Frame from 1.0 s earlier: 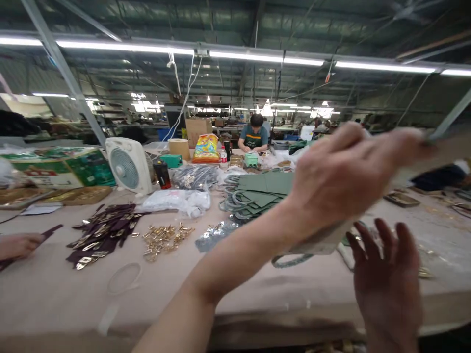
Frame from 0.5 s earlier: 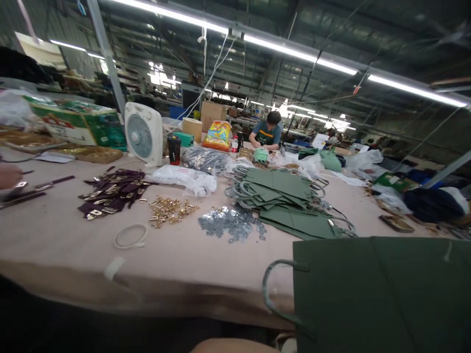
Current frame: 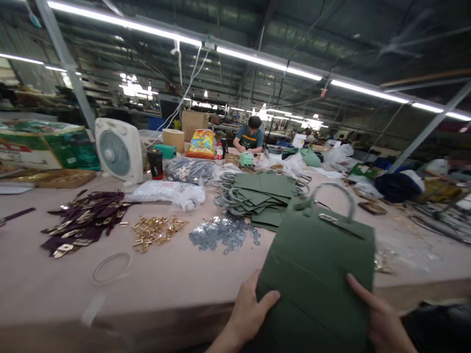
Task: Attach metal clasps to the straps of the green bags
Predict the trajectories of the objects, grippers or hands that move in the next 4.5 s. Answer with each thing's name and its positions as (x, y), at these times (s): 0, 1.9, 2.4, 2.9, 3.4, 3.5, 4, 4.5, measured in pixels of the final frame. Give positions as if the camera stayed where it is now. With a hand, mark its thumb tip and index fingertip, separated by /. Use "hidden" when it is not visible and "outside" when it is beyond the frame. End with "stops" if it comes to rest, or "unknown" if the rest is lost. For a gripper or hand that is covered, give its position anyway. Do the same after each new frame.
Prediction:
green bag panel with handle and straps: (318, 286) (260, 260) stops
small gold metal clasp: hidden hidden hidden hidden (256, 238) (266, 241) (264, 241) (253, 238)
left hand: (278, 293)/(275, 274) (176, 226)/(179, 220) (198, 217)/(203, 214) (201, 215)/(203, 217) (257, 235)/(257, 236) (264, 240)/(266, 241) (254, 234)/(250, 229) (239, 227)/(238, 224)

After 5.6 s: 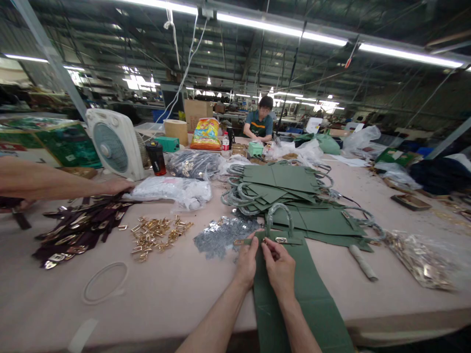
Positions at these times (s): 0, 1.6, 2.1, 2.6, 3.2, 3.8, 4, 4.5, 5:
green bag panel with handle and straps: (291, 298) (282, 289) stops
small gold metal clasp: (263, 240) (258, 249) (258, 249) (258, 249) (258, 249) (258, 249) (258, 249) (258, 249) hidden
small gold metal clasp: hidden (181, 215) (198, 217) (216, 219) (282, 255) (292, 255) (295, 258) (295, 261) (320, 257)
left hand: (257, 237)/(261, 230) (184, 221)/(187, 214) (186, 225)/(189, 225) (216, 214)/(220, 217) (279, 246)/(282, 256) (294, 265)/(292, 253) (296, 266)/(294, 253) (296, 266)/(296, 257) (285, 252)/(286, 243)
right hand: (265, 245)/(264, 240) (276, 245)/(273, 245) (282, 245)/(276, 245) (284, 245)/(276, 244) (287, 261)/(283, 256) (296, 257)/(291, 253) (299, 257)/(293, 255) (300, 260)/(293, 259) (325, 256)/(320, 254)

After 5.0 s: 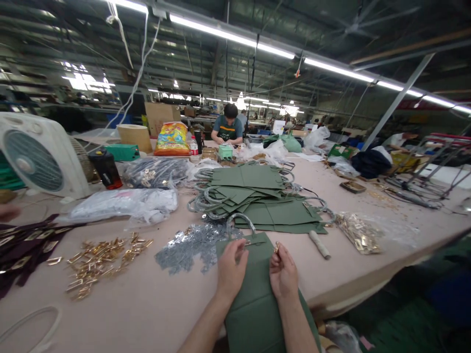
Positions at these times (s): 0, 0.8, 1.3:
small gold metal clasp: (277, 249) (262, 242) (266, 236)
left hand: (246, 251)/(247, 242) (266, 227)/(267, 231) (262, 257)/(252, 236)
right hand: (280, 248)/(278, 246) (257, 245)/(255, 243) (267, 239)/(266, 237)

